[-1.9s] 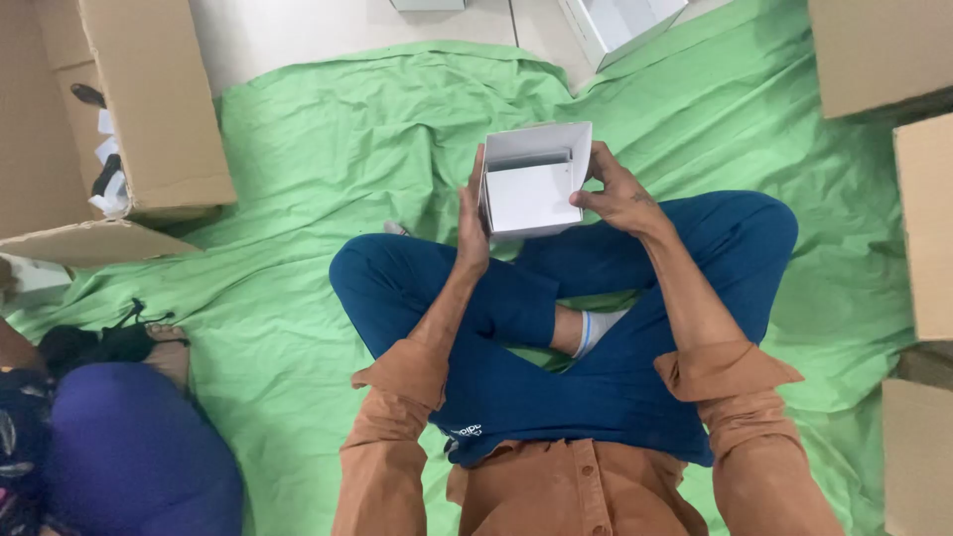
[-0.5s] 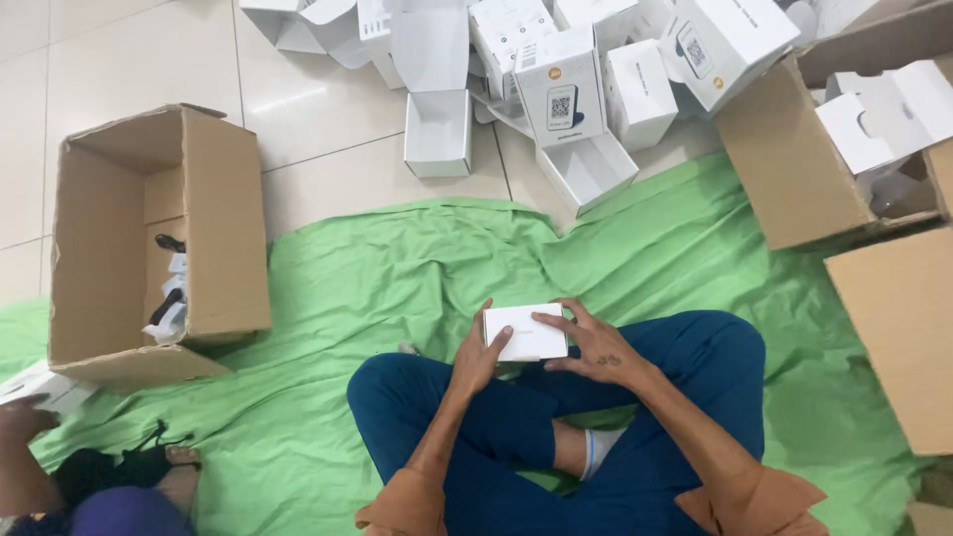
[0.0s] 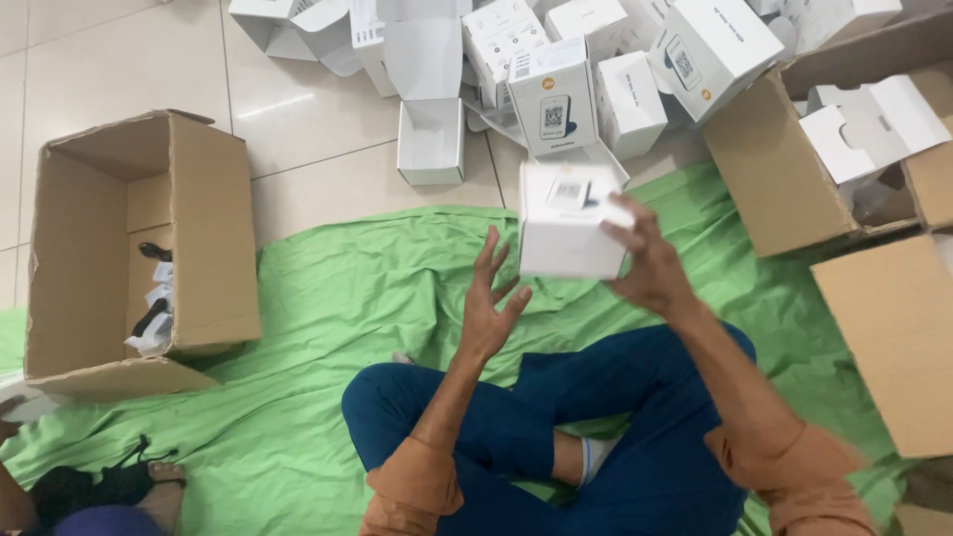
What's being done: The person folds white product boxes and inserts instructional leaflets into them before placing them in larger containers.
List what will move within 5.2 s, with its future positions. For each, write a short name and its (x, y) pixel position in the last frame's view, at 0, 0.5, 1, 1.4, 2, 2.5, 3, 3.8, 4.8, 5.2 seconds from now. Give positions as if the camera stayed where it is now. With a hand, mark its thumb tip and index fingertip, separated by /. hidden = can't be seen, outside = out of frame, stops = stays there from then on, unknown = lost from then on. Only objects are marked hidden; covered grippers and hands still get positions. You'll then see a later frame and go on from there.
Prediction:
left hand: (531, 290)/(496, 235) (493, 342)/(479, 317) (487, 351)/(475, 339) (503, 362)/(489, 341) (490, 371)/(481, 332) (485, 365)/(470, 334) (494, 376)/(489, 374) (479, 363)/(475, 356) (410, 413)/(405, 397) (278, 451)/(270, 442)
right hand: (592, 270)/(606, 224) (563, 236)/(578, 180) (547, 354)/(552, 332) (539, 343)/(537, 315) (541, 366)/(534, 328) (534, 348)/(534, 313) (533, 354)/(545, 349) (528, 354)/(540, 348) (437, 381)/(444, 370) (359, 385)/(368, 370)

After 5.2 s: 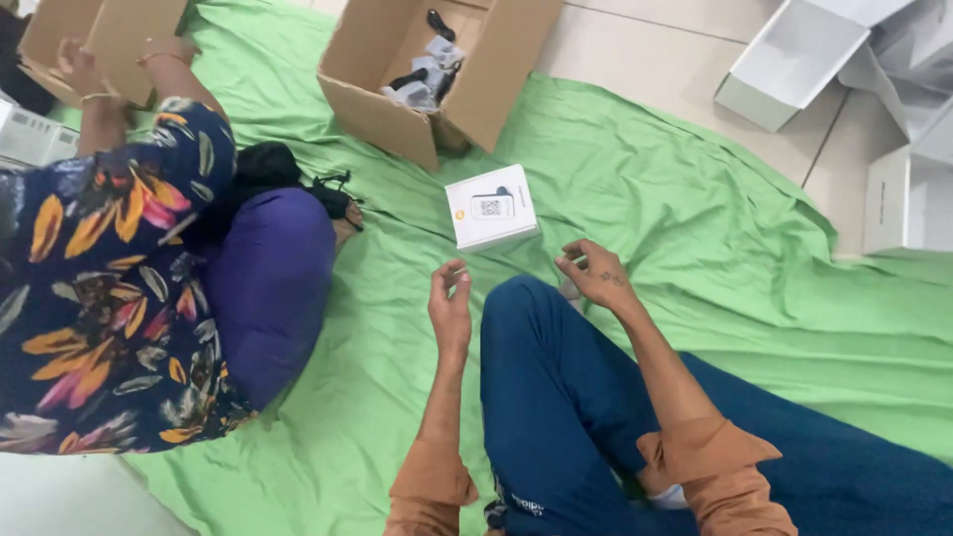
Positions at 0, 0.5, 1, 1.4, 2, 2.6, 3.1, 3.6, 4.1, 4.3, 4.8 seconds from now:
white product box: (491, 207) (506, 201) (799, 312) (779, 337) (725, 322) (754, 359) (797, 348) (799, 363) (783, 343) (780, 354) (780, 336)
left hand: (466, 275)/(460, 261) (471, 216)/(464, 214) (747, 337)/(713, 290) (734, 342)/(707, 288) (691, 275)/(701, 250) (708, 311)/(734, 310) (750, 352)/(781, 332) (773, 351)/(786, 345) (747, 341)/(760, 332) (752, 343)/(762, 334) (805, 259)/(813, 248)
right hand: (557, 261)/(566, 250) (530, 214)/(552, 198) (837, 328)/(857, 309) (831, 349)/(817, 337) (751, 376)/(737, 362) (746, 397)/(761, 374) (747, 390)/(773, 352) (735, 389)/(774, 371) (713, 369)/(753, 353) (709, 378)/(743, 372) (686, 397)/(709, 388)

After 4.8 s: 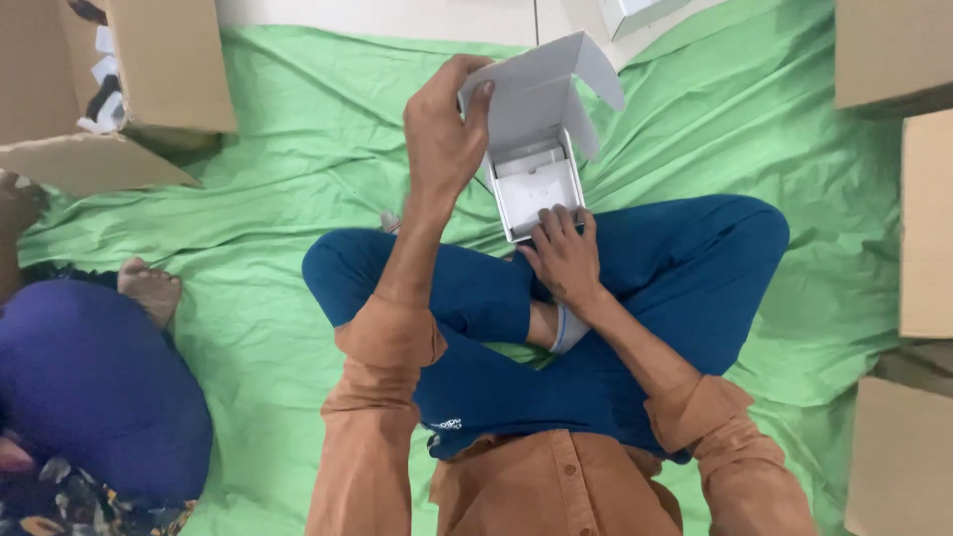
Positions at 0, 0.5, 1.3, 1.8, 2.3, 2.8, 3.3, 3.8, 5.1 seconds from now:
white product box: (536, 164) (524, 164) (541, 154) (708, 228) (708, 228) (605, 168) (645, 150) (636, 146) (708, 117)
white cardboard insert: (536, 191) (530, 206) (600, 219) outside outside hidden hidden hidden outside
white folded cardboard insert: hidden hidden hidden (695, 250) (695, 250) (613, 212) (665, 194) (703, 209) outside
left hand: (487, 83)/(486, 67) (526, 206)/(532, 184) (518, 170)/(530, 159) outside outside (570, 194)/(566, 165) (598, 189)/(601, 151) (601, 189)/(588, 165) outside
right hand: (524, 257)/(536, 238) (545, 220)/(538, 176) (587, 248)/(621, 188) outside outside (594, 220)/(602, 177) (631, 190)/(637, 157) (668, 198)/(684, 169) outside

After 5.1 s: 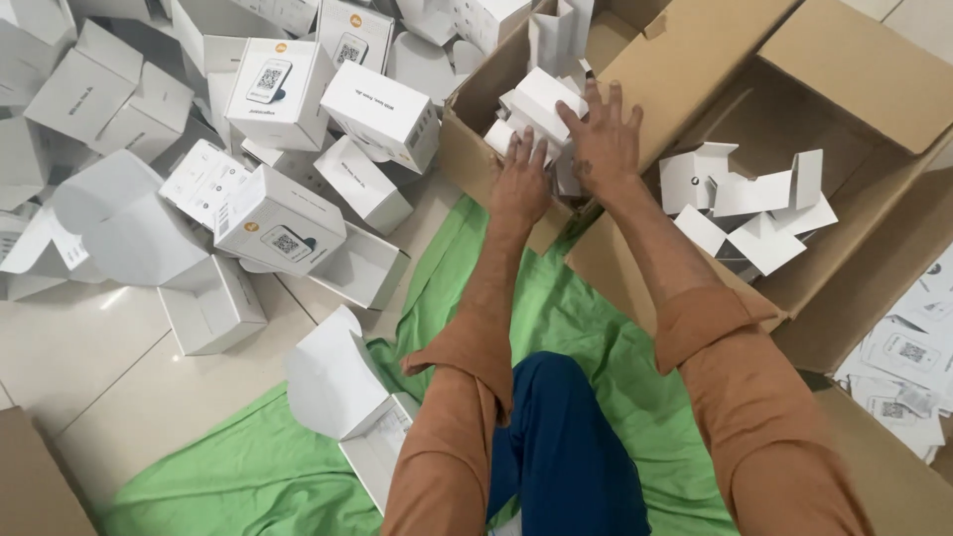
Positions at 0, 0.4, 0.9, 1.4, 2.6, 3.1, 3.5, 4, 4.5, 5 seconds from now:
white product box: (365, 420) (365, 420) (365, 420) (365, 420) (365, 420) (365, 420) (362, 437) (381, 412) (369, 414) (399, 393)
white folded cardboard insert: (539, 112) (547, 133) stops
instruction leaflet: hidden hidden hidden (414, 408) (414, 408) (414, 408) (414, 408) (407, 431) (371, 444) (798, 394)
brown carton of white inserts: (551, 112) (545, 111) (538, 125) (566, 105) (566, 108) (569, 129) (525, 166) stops
left hand: (547, 173)/(540, 140) (548, 178)/(535, 150) (549, 254)/(542, 207) (603, 212)/(595, 160) (599, 187)/(621, 160) (580, 232)/(581, 188) (362, 464)/(354, 451) (380, 444)/(380, 435) (361, 444)/(348, 427) (805, 394)/(807, 370)
right hand: (581, 161)/(560, 106) (625, 132)/(614, 56) (588, 142)/(566, 92) (636, 136)/(624, 107) (650, 183)/(697, 141) (625, 201)/(666, 164) (406, 429)/(389, 405) (433, 452)/(403, 414) (386, 436)/(383, 425) (820, 405)/(830, 380)

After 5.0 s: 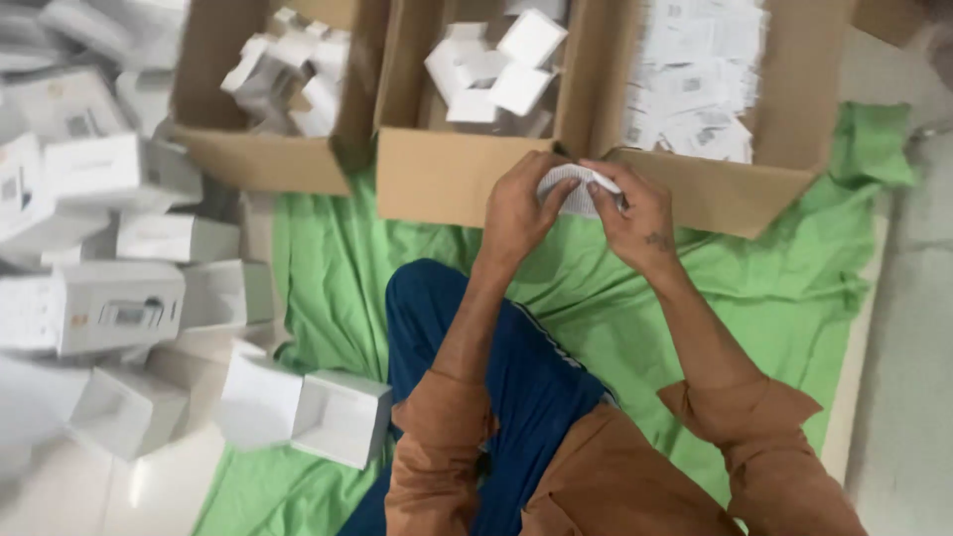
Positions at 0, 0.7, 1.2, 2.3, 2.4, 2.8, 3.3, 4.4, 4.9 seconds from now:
white product box: (320, 414) (320, 414) (320, 414) (372, 433) (366, 433) (349, 407) (342, 437) (354, 443) (355, 447)
instruction leaflet: (578, 189) (692, 66) hidden hidden hidden hidden hidden hidden hidden
left hand: (573, 183)/(565, 166) (674, 106)/(673, 84) (383, 365)/(378, 354) (349, 478)/(319, 456) (355, 485)/(322, 448) (360, 456)/(335, 439) (330, 500)/(285, 476) (361, 496)/(308, 479) (385, 499)/(316, 471)
right hand: (589, 186)/(584, 164) (693, 52)/(729, 23) (502, 196)/(509, 166) (380, 396)/(327, 430) (378, 396)/(324, 428) (368, 389)/(322, 384) (367, 431)/(319, 394) (376, 420)/(326, 410) (390, 439)/(329, 423)

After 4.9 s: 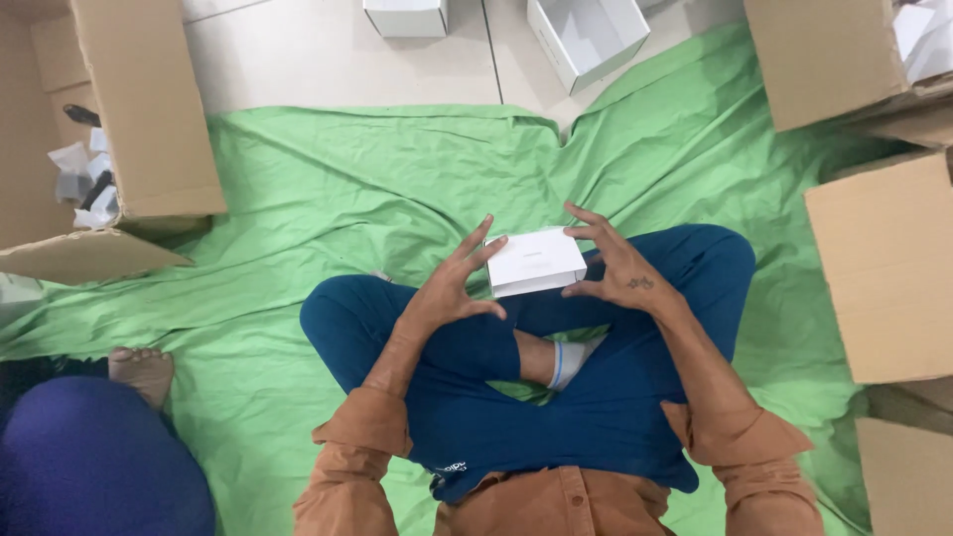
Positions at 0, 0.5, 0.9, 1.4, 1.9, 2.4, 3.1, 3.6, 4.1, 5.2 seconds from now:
white product box: (535, 261) (527, 232) (529, 238) (659, 41) outside outside outside outside outside hidden
white product box: hidden hidden hidden hidden hidden hidden outside outside outside (228, 274)
left hand: (504, 315)/(508, 237) (501, 255)/(511, 221) (508, 254)/(488, 208) (627, 130)/(611, 38) outside (585, 40)/outside (490, 198)/(481, 171) (475, 217)/(468, 198) (475, 210)/(465, 190) (256, 271)/(241, 259)
right hand: (565, 296)/(563, 229) (557, 262)/(542, 220) (551, 270)/(566, 199) (649, 134)/(730, 35) outside (708, 13)/outside (526, 189)/(532, 160) (513, 220)/(519, 195) (514, 221)/(519, 198) (285, 254)/(305, 227)

